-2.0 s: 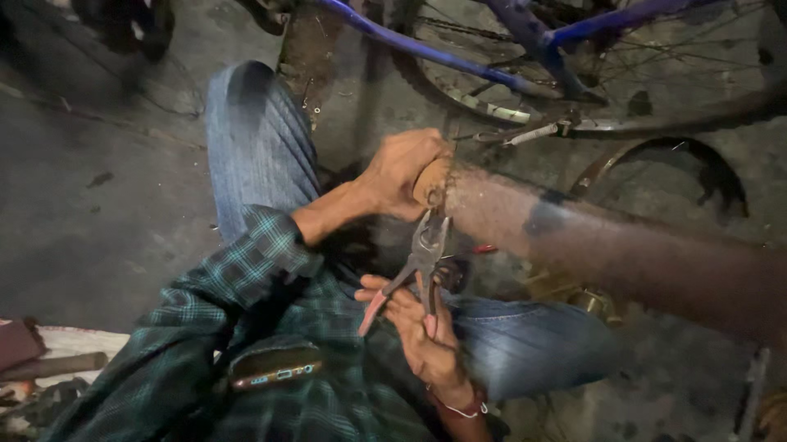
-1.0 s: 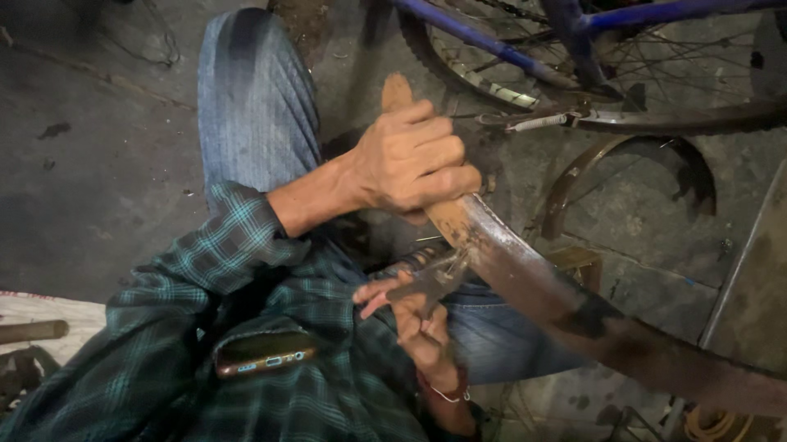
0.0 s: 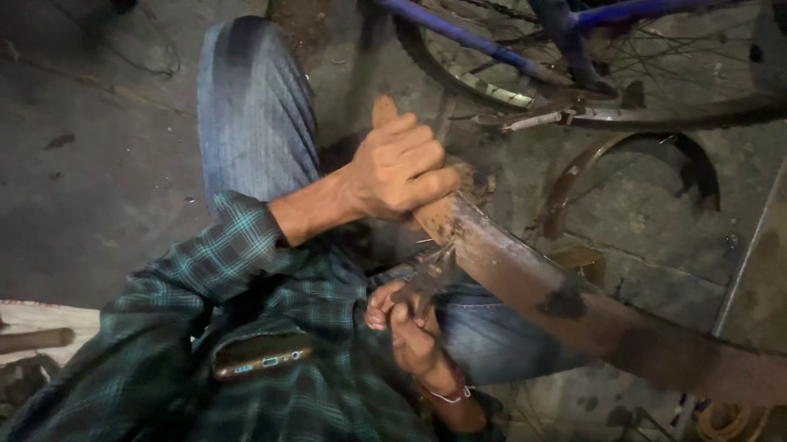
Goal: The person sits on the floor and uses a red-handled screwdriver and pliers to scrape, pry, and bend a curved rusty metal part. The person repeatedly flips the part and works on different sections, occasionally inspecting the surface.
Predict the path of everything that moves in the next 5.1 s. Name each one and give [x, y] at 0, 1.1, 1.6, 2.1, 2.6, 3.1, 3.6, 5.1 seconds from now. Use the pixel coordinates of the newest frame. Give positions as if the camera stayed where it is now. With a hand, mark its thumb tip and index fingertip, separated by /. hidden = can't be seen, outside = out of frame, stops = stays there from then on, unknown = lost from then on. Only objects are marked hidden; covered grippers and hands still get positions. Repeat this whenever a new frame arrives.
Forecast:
curved rusty metal mudguard: [547, 292] [602, 161] [501, 179] [480, 179] [494, 188] [477, 150] [430, 101] [468, 157]
pliers with red handles: [424, 282] [453, 293] [466, 282] [465, 285] [407, 280] [408, 209] [416, 202] [416, 202]
dirty brown rag: [477, 184] [477, 184] [477, 184] [477, 184] [477, 184] [477, 184] [477, 184] [502, 241]
left hand: [444, 199]/[451, 172] [451, 207]/[477, 150] [434, 178]/[469, 135] [435, 169]/[467, 136] [398, 134]/[410, 117] [370, 151]/[399, 93] [341, 122]/[337, 70] [365, 169]/[376, 112]
right hand: [406, 308]/[390, 303] [446, 334]/[402, 270] [468, 325]/[417, 278] [470, 329]/[416, 276] [435, 300]/[380, 274] [409, 223]/[427, 222] [458, 180]/[464, 176] [464, 224]/[462, 210]

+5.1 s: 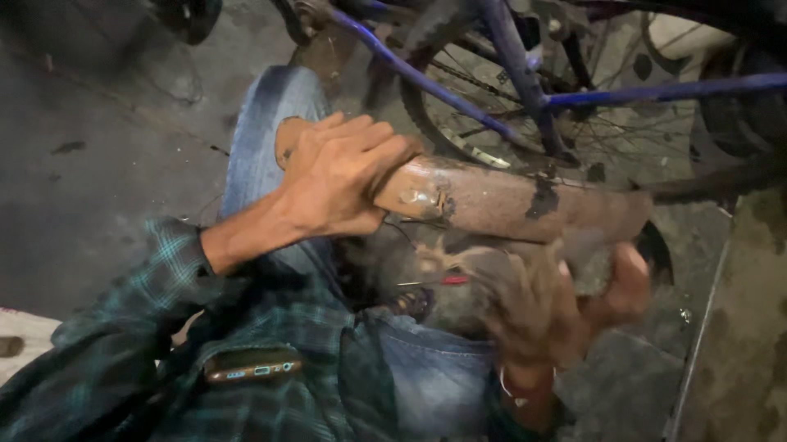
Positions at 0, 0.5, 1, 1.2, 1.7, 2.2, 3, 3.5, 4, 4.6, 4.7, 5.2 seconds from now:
curved rusty metal mudguard: [486, 201] [508, 188] [532, 186] [500, 171] [481, 218] [421, 212] [415, 221] [405, 198] [409, 181] [411, 157] [414, 155] [400, 163]
dirty brown rag: [510, 280] [427, 251] [456, 209] [535, 202] [544, 283] [498, 212] [522, 227] [497, 200] [473, 174] [473, 174] [473, 174] [473, 270]
left hand: [388, 195]/[413, 148] [398, 201]/[422, 147] [416, 207]/[429, 160] [395, 211]/[417, 158] [392, 200]/[428, 163] [411, 190]/[424, 177] [353, 177]/[391, 152] [311, 182]/[353, 137] [336, 192]/[388, 92] [381, 99]/[447, 131] [381, 98]/[445, 144] [368, 87]/[437, 151]
right hand: [477, 260]/[484, 246] [424, 263]/[424, 250] [414, 244]/[420, 214] [448, 235]/[480, 206] [615, 292]/[622, 282] [432, 275]/[451, 234] [557, 239]/[544, 228] [512, 253]/[573, 230] [414, 261]/[459, 246] [449, 222]/[461, 208] [481, 201]/[494, 200] [477, 211]/[484, 218]

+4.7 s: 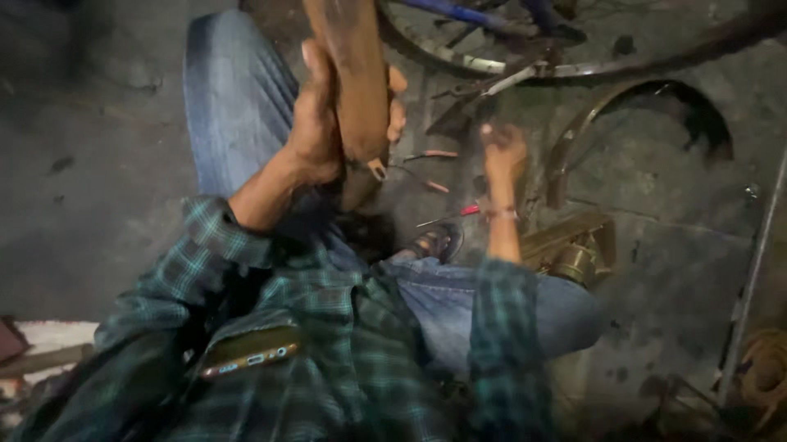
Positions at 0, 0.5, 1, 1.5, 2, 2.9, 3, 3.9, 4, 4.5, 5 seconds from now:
curved rusty metal mudguard: [360, 108] [358, 123] [393, 174] [407, 179] [406, 148] [429, 161] [428, 120] [400, 126] [395, 149] [408, 149] [451, 173]
dirty brown rag: [461, 117] [485, 215] [419, 70] [439, 64] [498, 90] [447, 59] [437, 80] [436, 130] [452, 67] [468, 125] [472, 72]
left hand: [299, 56]/[395, 87] [296, 51]/[393, 98] [379, 104]/[429, 113] [400, 113]/[453, 147] [392, 101]/[449, 169] [415, 223]/[431, 198] [413, 213]/[426, 180] [381, 223]/[392, 204] [381, 234]/[396, 214] [386, 231]/[401, 216] [428, 236]/[434, 217]
right hand: [476, 141]/[492, 137] [477, 154]/[488, 159] [406, 95]/[428, 108] [435, 97]/[441, 96] [518, 77]/[535, 63] [427, 83]/[432, 63] [418, 108]/[430, 68] [405, 143]/[413, 137] [438, 103]/[427, 124] [463, 133]/[464, 151] [447, 114]/[473, 54]

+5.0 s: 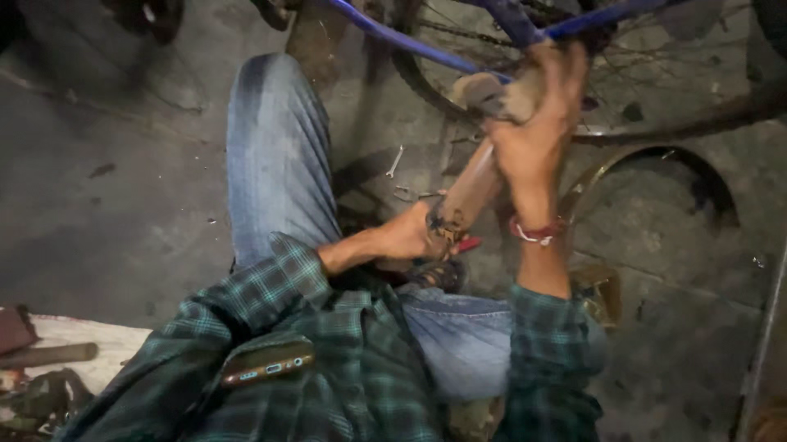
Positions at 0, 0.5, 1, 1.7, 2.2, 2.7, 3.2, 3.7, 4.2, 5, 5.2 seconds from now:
curved rusty metal mudguard: [470, 190] [452, 189] [435, 147] [439, 106] [409, 115] [382, 114] [357, 133] [360, 143] [352, 125] [378, 148] [386, 150]
dirty brown rag: [504, 96] [483, 105] [422, 148] [397, 162] [511, 145] [429, 169] [425, 123] [391, 166] [405, 206] [401, 143] [357, 235]
left hand: [444, 251]/[450, 232] [435, 250]/[445, 237] [408, 238]/[425, 215] [412, 207]/[408, 197] [384, 227]/[413, 195] [362, 123]/[388, 135] [415, 59]/[397, 5] [414, 46]/[395, 6] [386, 18]/[384, 16] [411, 39]/[425, 49] [418, 51]/[431, 64]
right hand: [473, 133]/[504, 79] [485, 134]/[550, 76] [413, 199]/[428, 137] [406, 197]/[404, 155] [590, 129]/[617, 113] [489, 162]/[449, 138] [432, 135]/[430, 131] [379, 151]/[386, 153] [411, 182]/[413, 190] [410, 144]/[418, 135] [352, 227]/[362, 219]

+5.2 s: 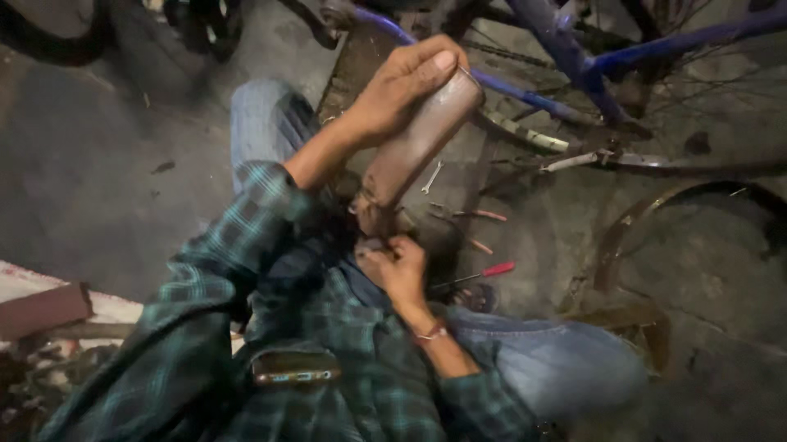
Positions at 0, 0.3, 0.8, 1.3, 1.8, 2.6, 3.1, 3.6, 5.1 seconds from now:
curved rusty metal mudguard: [408, 153] [429, 142] [416, 151] [420, 149] [403, 157] [391, 114] [416, 136] [404, 130] [389, 160]
dirty brown rag: [384, 243] [444, 225] [422, 223] [419, 229] [408, 238] [485, 155] [466, 203] stops
left hand: [443, 59]/[458, 73] [419, 38]/[438, 35] [425, 83]/[412, 44] [385, 70]/[402, 62] [405, 66]/[369, 80] [366, 10]/[357, 25] [355, 20]/[423, 43] [327, 21]/[400, 44] [344, 70]/[386, 86]
right hand: [375, 230]/[386, 224] [409, 228]/[446, 203] [394, 232]/[453, 201] [394, 231]/[450, 200] [389, 241]/[443, 210] [520, 146]/[508, 157] [449, 241]/[448, 233] [446, 259]/[445, 255] [471, 247]/[472, 244]

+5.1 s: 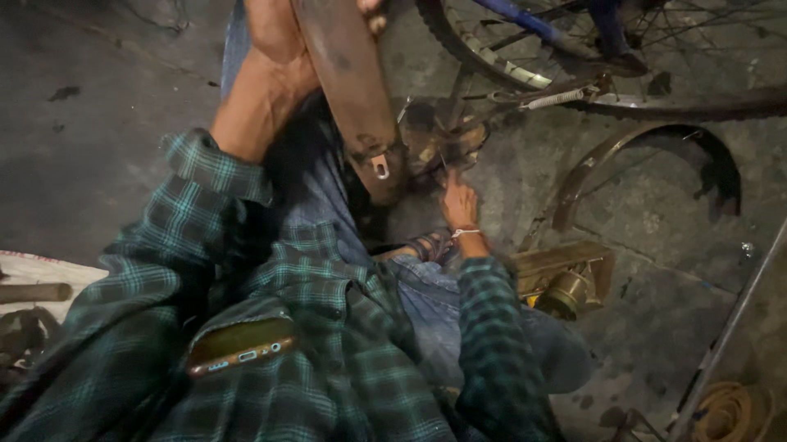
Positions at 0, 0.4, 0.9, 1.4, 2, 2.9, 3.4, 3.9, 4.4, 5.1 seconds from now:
curved rusty metal mudguard: [354, 92] [360, 92] [362, 99] [382, 126] [379, 135] [373, 118] [375, 128] [374, 132] [372, 134] [379, 122]
red-handled screwdriver: hidden hidden hidden [536, 266] [511, 212] [488, 238] [497, 230] [479, 236] [476, 241] [415, 272]
left hand: outside outside outside outside/[395, 4] [312, 21]/[388, 40] [327, 17]/[398, 51] [328, 13]/[402, 64] [329, 22]/[397, 68] [332, 24]/[396, 70] [326, 16]/[399, 70]
right hand: [443, 186]/[444, 182] [448, 203]/[448, 197] [458, 215]/[459, 194] [520, 213]/[518, 186] [429, 123]/[445, 127] [389, 139]/[410, 149] [401, 126]/[415, 139] [402, 123]/[410, 141] [389, 134]/[399, 150] [348, 159]/[361, 145]

